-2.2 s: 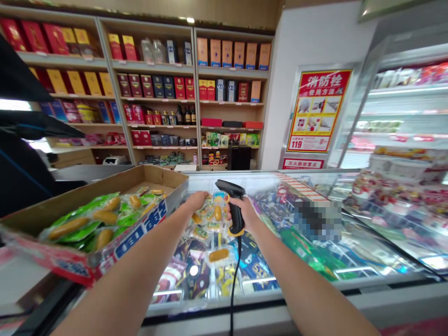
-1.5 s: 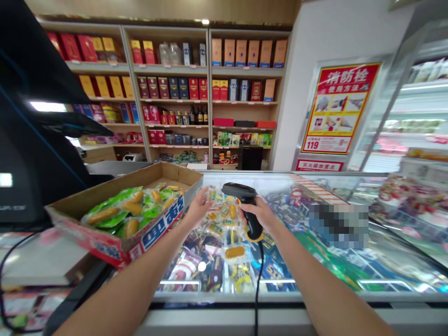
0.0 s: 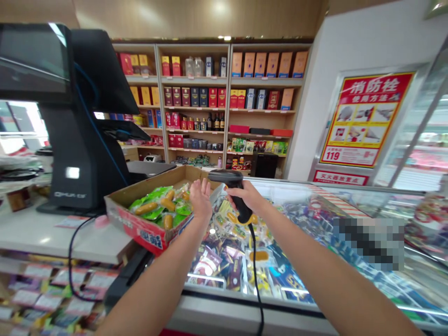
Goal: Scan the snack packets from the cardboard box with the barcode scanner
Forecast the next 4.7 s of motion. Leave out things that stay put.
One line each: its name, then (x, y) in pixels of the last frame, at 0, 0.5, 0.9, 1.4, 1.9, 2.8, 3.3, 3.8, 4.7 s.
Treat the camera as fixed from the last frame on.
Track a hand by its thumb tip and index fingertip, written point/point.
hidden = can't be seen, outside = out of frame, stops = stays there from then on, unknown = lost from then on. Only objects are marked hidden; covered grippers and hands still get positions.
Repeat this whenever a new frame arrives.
black and yellow barcode scanner: (235, 191) (266, 206) (269, 209) (264, 217) (262, 219) (237, 199) (248, 206) (271, 212) (265, 217)
clear-wrapped yellow snack packet: hidden (233, 215) (230, 212) (230, 198) (228, 197) (199, 181) hidden hidden hidden
clear-wrapped yellow snack packet: hidden hidden hidden hidden hidden hidden hidden (220, 221) (231, 202)
left hand: (194, 179)/(197, 178) (230, 220)/(237, 212) (232, 216)/(234, 214) (233, 202)/(229, 199) (232, 199)/(228, 197) (199, 181)/(203, 180) (197, 180)/(200, 174) (223, 217)/(219, 213) (239, 209)/(235, 205)
right hand: (226, 192)/(229, 195) (257, 204)/(257, 206) (261, 206)/(260, 208) (256, 216)/(257, 219) (254, 220)/(259, 225) (229, 200)/(232, 202) (240, 206)/(242, 208) (263, 210)/(264, 214) (257, 218)/(260, 222)

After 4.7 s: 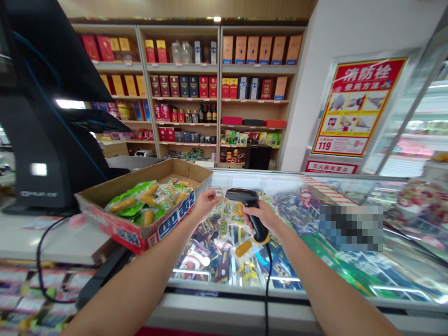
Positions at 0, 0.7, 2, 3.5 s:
right hand: (242, 210)/(246, 214) (241, 210)/(244, 215) (244, 202)/(246, 205) (238, 208)/(239, 212)

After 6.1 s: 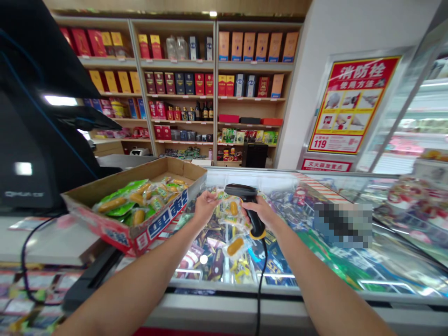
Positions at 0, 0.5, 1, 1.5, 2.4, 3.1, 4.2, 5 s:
black and yellow barcode scanner: (249, 204) (247, 206) (212, 186) (256, 191) (251, 206) (250, 208) (247, 213) (240, 205)
clear-wrapped yellow snack packet: (217, 195) (213, 191) (164, 175) hidden hidden hidden hidden hidden
clear-wrapped yellow snack packet: hidden hidden hidden hidden (216, 202) (209, 192) (209, 188) (198, 178)
left hand: (221, 200)/(212, 200) (219, 194)/(211, 189) (182, 172)/(175, 169) (226, 199)/(221, 187) (211, 205)/(218, 204) (208, 183)/(211, 188) (215, 189)/(210, 190) (206, 179)/(199, 185)
right hand: (241, 205)/(241, 207) (239, 207)/(240, 210) (202, 188)/(208, 191) (249, 189)/(248, 191) (246, 204)/(243, 203) (245, 206)/(241, 206) (239, 215)/(239, 216) (232, 205)/(235, 209)

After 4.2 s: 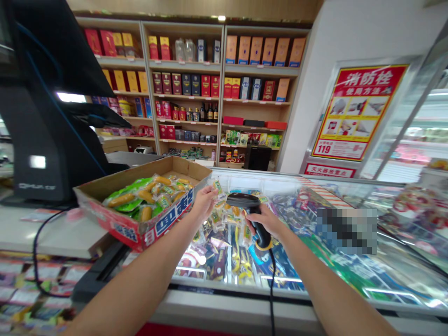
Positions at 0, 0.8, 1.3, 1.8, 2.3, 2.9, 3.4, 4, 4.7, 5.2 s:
black and yellow barcode scanner: (253, 215) (247, 206) (221, 188) (256, 202) (252, 207) (251, 208) (252, 206) (253, 207) (228, 187) (235, 193)
clear-wrapped yellow snack packet: (216, 189) (205, 178) (168, 179) hidden hidden hidden hidden hidden hidden hidden
clear-wrapped yellow snack packet: hidden hidden hidden hidden (218, 215) (213, 190) (220, 190) (221, 187) (187, 169) hidden
left hand: (221, 190)/(216, 190) (213, 179)/(206, 184) (176, 167)/(178, 168) (222, 205)/(210, 207) (223, 219)/(218, 210) (217, 188)/(209, 187) (220, 191)/(217, 188) (220, 192)/(216, 187) (183, 174)/(189, 171) (202, 174)/(202, 178)
right hand: (245, 216)/(244, 217) (239, 206)/(241, 210) (213, 189)/(214, 191) (249, 200)/(249, 202) (244, 205)/(244, 208) (244, 208)/(243, 209) (246, 203)/(243, 204) (246, 203)/(244, 205) (220, 187)/(220, 188) (227, 193)/(227, 194)

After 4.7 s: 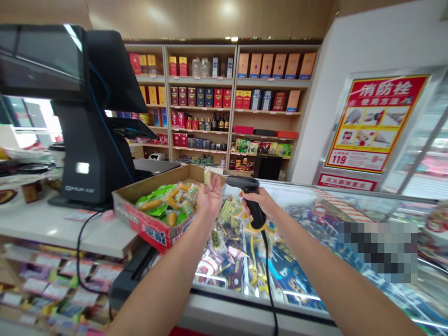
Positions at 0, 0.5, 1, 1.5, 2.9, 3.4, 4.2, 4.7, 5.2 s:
black and yellow barcode scanner: (250, 197) (256, 203) (280, 212) (273, 218) (271, 222) (268, 217) (267, 204) (271, 215) (273, 214)
clear-wrapped yellow snack packet: hidden hidden (218, 236) (227, 219) (238, 203) (236, 200) hidden hidden hidden
clear-wrapped yellow snack packet: hidden hidden hidden hidden hidden hidden hidden (232, 214) (238, 201)
left hand: (204, 182)/(210, 179) (223, 183)/(222, 187) (228, 206)/(219, 208) (228, 223)/(225, 215) (249, 212)/(245, 201) (246, 207)/(241, 202) (236, 196)/(237, 195) (234, 218)/(233, 213) (244, 205)/(238, 203)
right hand: (243, 196)/(242, 197) (249, 202)/(248, 203) (273, 209)/(271, 210) (266, 215)/(264, 215) (263, 221)/(264, 225) (261, 216)/(260, 219) (259, 202)/(258, 203) (263, 212)/(262, 214) (265, 212)/(265, 216)

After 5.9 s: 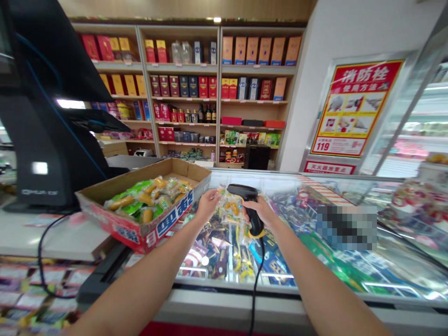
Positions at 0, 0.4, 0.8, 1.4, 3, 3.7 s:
black and yellow barcode scanner: (250, 204) (247, 207) (231, 192) (255, 197) (253, 204) (249, 211)
clear-wrapped yellow snack packet: (219, 192) (208, 183) (188, 178) hidden hidden hidden
left hand: (225, 195)/(221, 193) (215, 185)/(211, 187) (204, 179)/(195, 182) (225, 199)/(223, 194) (222, 195)/(221, 196) (218, 191)/(217, 190)
right hand: (242, 203)/(242, 206) (239, 205)/(239, 207) (223, 193)/(224, 194) (247, 195)/(248, 196) (246, 203)/(246, 203) (242, 213)/(244, 215)

